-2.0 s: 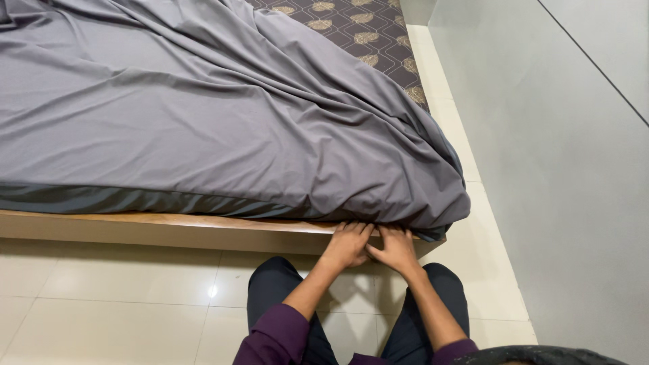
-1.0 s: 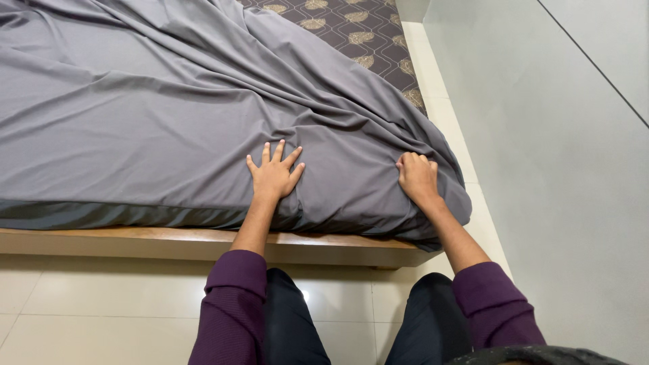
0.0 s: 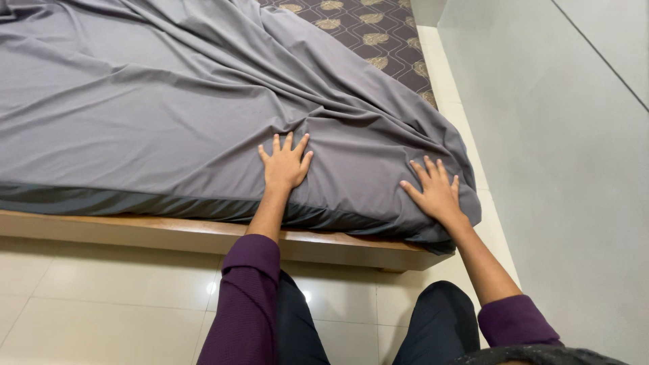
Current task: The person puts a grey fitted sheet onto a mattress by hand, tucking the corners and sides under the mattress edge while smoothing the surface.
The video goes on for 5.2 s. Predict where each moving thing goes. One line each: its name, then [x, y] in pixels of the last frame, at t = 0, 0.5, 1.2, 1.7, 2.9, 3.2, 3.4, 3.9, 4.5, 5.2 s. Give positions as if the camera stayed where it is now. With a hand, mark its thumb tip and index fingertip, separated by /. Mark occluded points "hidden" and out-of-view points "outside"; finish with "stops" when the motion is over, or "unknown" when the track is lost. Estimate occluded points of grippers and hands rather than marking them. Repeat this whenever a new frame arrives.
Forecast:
grey fitted sheet: [248, 117] [237, 115] [234, 114] [230, 113] [261, 112] [260, 121] [268, 123] [274, 118] [271, 123] [271, 123]
left hand: [311, 154]/[306, 135] [252, 159]/[243, 142] [255, 135]/[246, 131] [230, 144]/[217, 124] [325, 165]/[308, 140] [322, 154]/[298, 136] [321, 155]/[296, 137] [319, 154]/[294, 136] [311, 153]/[291, 136] [296, 144]/[287, 140]
right hand: [404, 183]/[415, 161] [407, 178]/[418, 155] [346, 178]/[352, 152] [350, 168]/[357, 143] [428, 108]/[427, 101] [412, 122]/[416, 119] [424, 110]/[415, 113] [458, 127]/[458, 127] [420, 108]/[423, 108] [394, 134]/[397, 130]

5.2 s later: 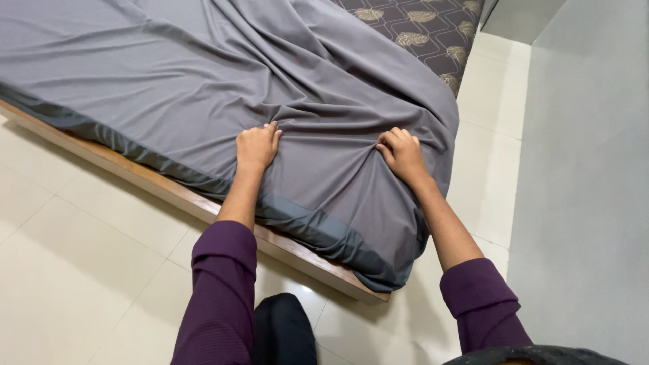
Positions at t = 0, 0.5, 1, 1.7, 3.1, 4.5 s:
grey fitted sheet: [253, 101] [246, 90] [255, 97] [255, 100] [264, 106] [248, 104]
left hand: [279, 129]/[274, 123] [346, 177]/[337, 149] [320, 157]/[321, 150] [316, 153]/[314, 145] [356, 268]/[359, 265] [335, 240]/[332, 233]
right hand: [377, 146]/[382, 143] [368, 135]/[372, 129] [408, 179]/[427, 165] [422, 205]/[425, 200] [374, 297]/[379, 264] [384, 239]/[386, 232]

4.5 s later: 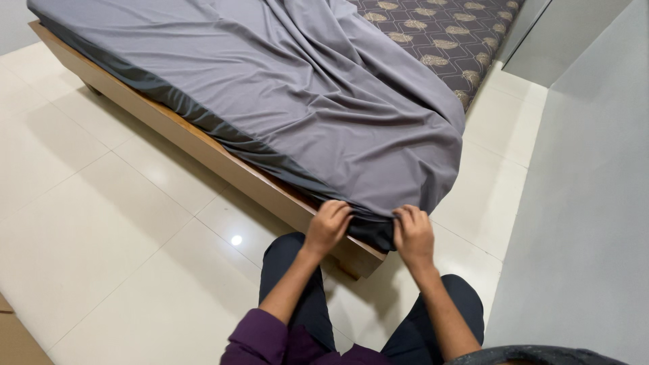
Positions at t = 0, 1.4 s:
left hand: [350, 215]/[349, 208] [310, 200]/[300, 189]
right hand: [395, 219]/[397, 212] [307, 238]/[325, 207]

